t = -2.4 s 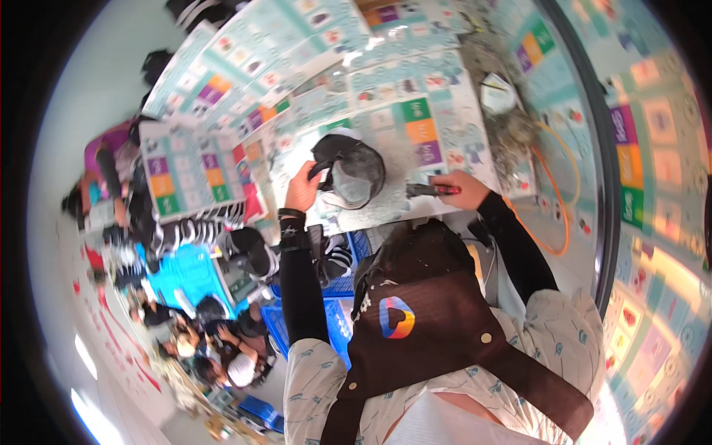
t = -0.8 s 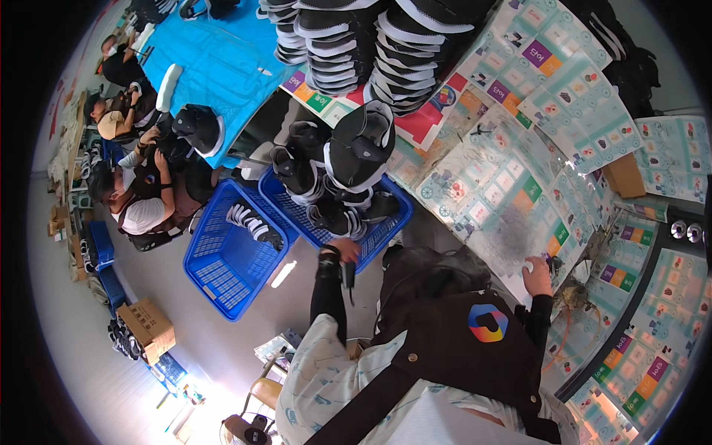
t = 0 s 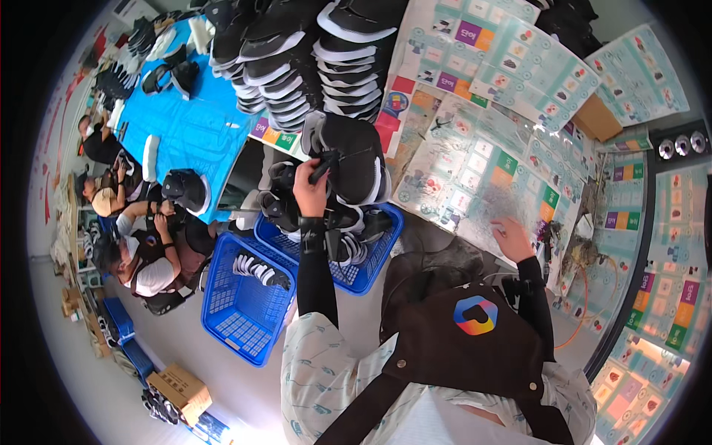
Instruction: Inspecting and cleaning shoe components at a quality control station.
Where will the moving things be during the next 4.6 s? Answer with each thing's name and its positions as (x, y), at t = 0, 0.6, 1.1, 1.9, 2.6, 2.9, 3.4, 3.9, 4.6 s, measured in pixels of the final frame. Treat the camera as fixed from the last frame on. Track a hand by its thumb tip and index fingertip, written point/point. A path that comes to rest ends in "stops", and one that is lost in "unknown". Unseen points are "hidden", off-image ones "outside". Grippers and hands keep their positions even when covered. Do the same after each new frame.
black shoe upper with white edging: (348, 156) (483, 179) (503, 178) (492, 231) (506, 227) (509, 219) (521, 193) (494, 206) (479, 191)
black shoe upper with white edging: hidden (349, 173) (362, 163) stops
left hand: (324, 168)/(317, 163) (331, 181)/(321, 181) (428, 171)/(406, 147) (485, 212)/(480, 202) (499, 201)/(493, 199) (505, 176)/(507, 180) (517, 187)/(519, 180) (483, 191)/(480, 183) (480, 173)/(474, 176)
right hand: (496, 230)/(495, 221) (499, 172)/(506, 183) (503, 188)/(512, 200) (518, 216)/(520, 207) (542, 209)/(540, 212) (548, 204)/(547, 195) (554, 206)/(555, 199) (501, 240)/(490, 246) (545, 241)/(553, 235)

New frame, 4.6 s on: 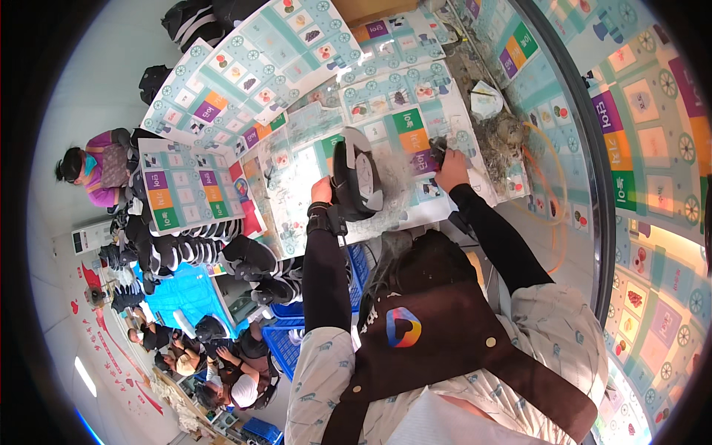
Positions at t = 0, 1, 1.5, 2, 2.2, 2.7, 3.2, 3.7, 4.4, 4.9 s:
black shoe upper with white edging: (355, 175) (350, 178) (330, 190) (353, 176) (354, 169) (350, 171) (347, 178) (358, 180) (346, 178) (345, 191)
red-handled spray gun with hoses: (443, 158) (391, 187) (369, 186) (393, 190) (406, 180) (399, 179) (389, 189) (404, 185) (397, 188) (385, 188)
left hand: (328, 172)/(332, 174) (312, 172)/(328, 169) (298, 191)/(297, 188) (323, 175)/(320, 171) (324, 171)/(318, 166) (325, 174)/(319, 170) (322, 174)/(316, 179) (341, 170)/(338, 172) (321, 159)/(324, 163) (320, 169)/(320, 179)
right hand: (443, 164)/(447, 149) (400, 185)/(396, 180) (376, 192)/(369, 185) (404, 194)/(398, 189) (413, 191)/(407, 182) (408, 182)/(405, 175) (399, 196)/(393, 189) (415, 192)/(408, 183) (405, 192)/(400, 185) (395, 191)/(389, 183)

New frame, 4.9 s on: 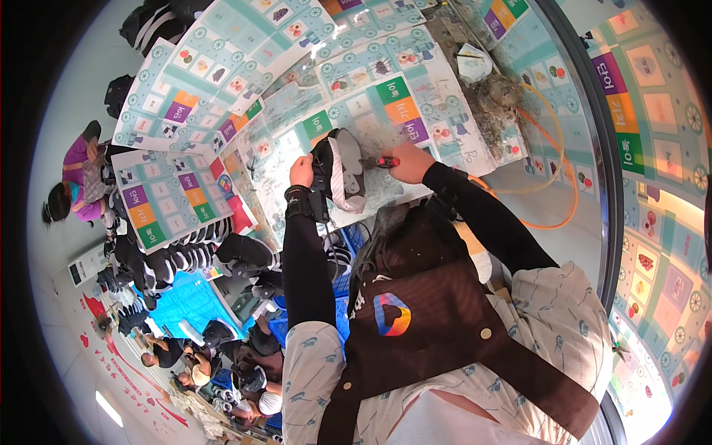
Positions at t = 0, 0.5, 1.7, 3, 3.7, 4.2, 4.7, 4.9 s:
black shoe upper with white edging: (338, 169) (338, 179) (341, 189) (340, 177) (327, 165) (318, 156) (326, 154) (324, 155)
red-handled spray gun with hoses: (382, 162) (381, 161) (379, 178) (380, 177) (416, 144) (408, 151) (388, 171) (389, 170)
left hand: (310, 150)/(311, 160) (309, 159)/(312, 169) (312, 172)/(315, 179) (311, 159)/(313, 167) (311, 170)/(298, 165) (341, 144)/(337, 137) (348, 142)/(345, 136) (348, 143)/(344, 135)
right hand: (392, 164)/(385, 157) (389, 168)/(381, 159) (387, 187)/(379, 179) (389, 178)/(385, 170) (416, 153)/(416, 140) (415, 161)/(407, 148) (397, 175)/(393, 168) (399, 173)/(396, 167)

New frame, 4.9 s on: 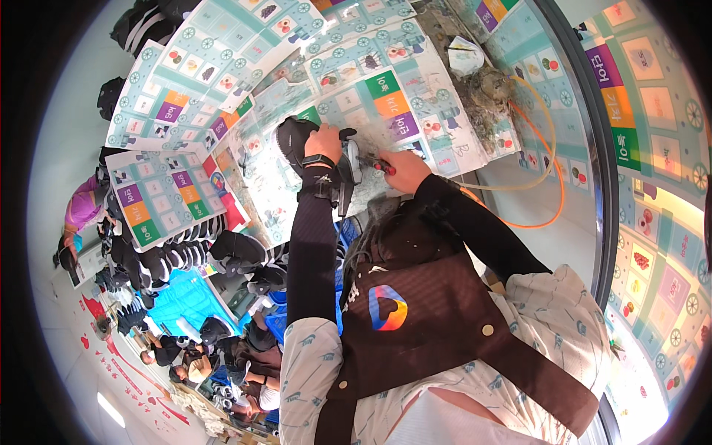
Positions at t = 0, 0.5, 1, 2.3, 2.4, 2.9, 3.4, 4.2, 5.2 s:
black shoe upper with white edging: (314, 150) (308, 151) (310, 126) (317, 170) (317, 171) (316, 170) (318, 175) (332, 175) (329, 161)
red-handled spray gun with hoses: (378, 165) (384, 154) (380, 152) (373, 164) (372, 167) (375, 167) (415, 133) (428, 146) (428, 146)
left hand: (338, 138)/(334, 130) (312, 130)/(311, 124) (342, 130)/(334, 116) (339, 189)/(331, 188) (340, 190)/(331, 189) (338, 186)/(330, 189) (291, 195)/(287, 185) (295, 198)/(293, 183) (289, 180)/(293, 172)
right hand: (388, 168)/(385, 162) (391, 162)/(385, 152) (385, 158)/(383, 149) (383, 170)/(381, 164) (384, 174)/(383, 170) (385, 169)/(383, 164) (422, 141)/(425, 126) (348, 134)/(358, 135) (382, 170)/(375, 137)

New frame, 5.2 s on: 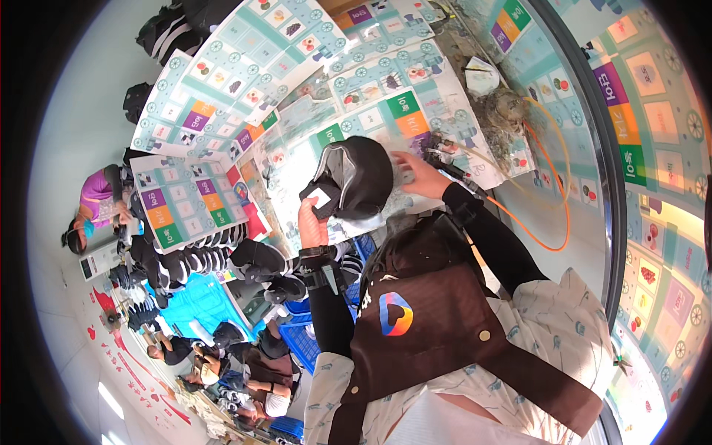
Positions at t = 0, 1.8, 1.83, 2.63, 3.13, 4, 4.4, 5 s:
black shoe upper with white edging: (350, 178) (345, 169) (346, 168) (345, 157) (351, 160) (330, 184) (334, 279) (160, 346)
red-handled spray gun with hoses: (447, 167) (435, 171) (435, 168) (441, 163) (426, 178) (422, 167) (428, 139) (440, 145)
left hand: (312, 194)/(316, 187) (306, 173)/(309, 170) (308, 172)/(311, 168) (315, 166)/(314, 162) (324, 161)/(323, 156) (311, 196)/(306, 187) (328, 301)/(325, 301) (161, 364)/(155, 363)
right hand: (401, 188)/(395, 156) (434, 184)/(425, 166) (436, 183)/(427, 166) (445, 177)/(433, 161) (436, 184)/(430, 175) (436, 176)/(423, 162) (436, 147)/(426, 127) (397, 177)/(393, 166)

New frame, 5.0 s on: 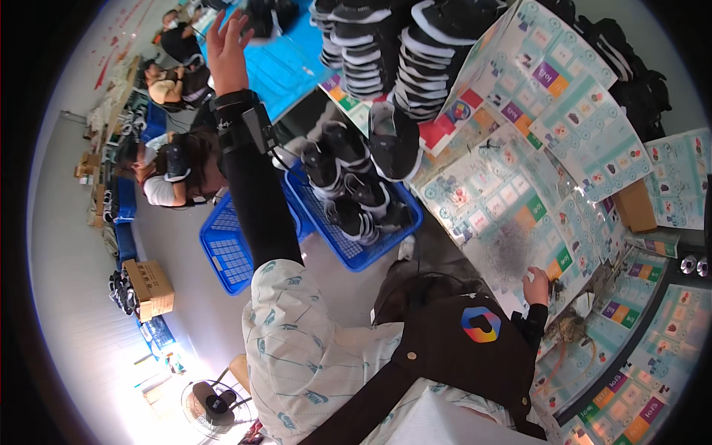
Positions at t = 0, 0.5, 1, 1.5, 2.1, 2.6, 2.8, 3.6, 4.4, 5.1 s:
black shoe upper with white edging: (365, 191) (365, 191) (362, 196) (359, 197) (408, 256) (472, 266) (474, 266) (476, 249) (496, 232) (499, 233)
left hand: (232, 20)/(224, 9) (349, 235)/(349, 224) (356, 197)/(353, 196) (355, 195)/(350, 188) (383, 248)/(388, 233) (483, 244)/(481, 229) (480, 244)/(481, 231) (491, 216)/(490, 222) (515, 172)/(514, 173) (506, 212)/(502, 209)
right hand: (525, 274)/(529, 267) (491, 275)/(492, 267) (494, 273)/(495, 266) (489, 263)/(489, 256) (441, 230)/(444, 220) (507, 253)/(513, 244) (511, 258)/(513, 252) (519, 240)/(515, 241) (558, 238)/(564, 227) (492, 266)/(481, 265)

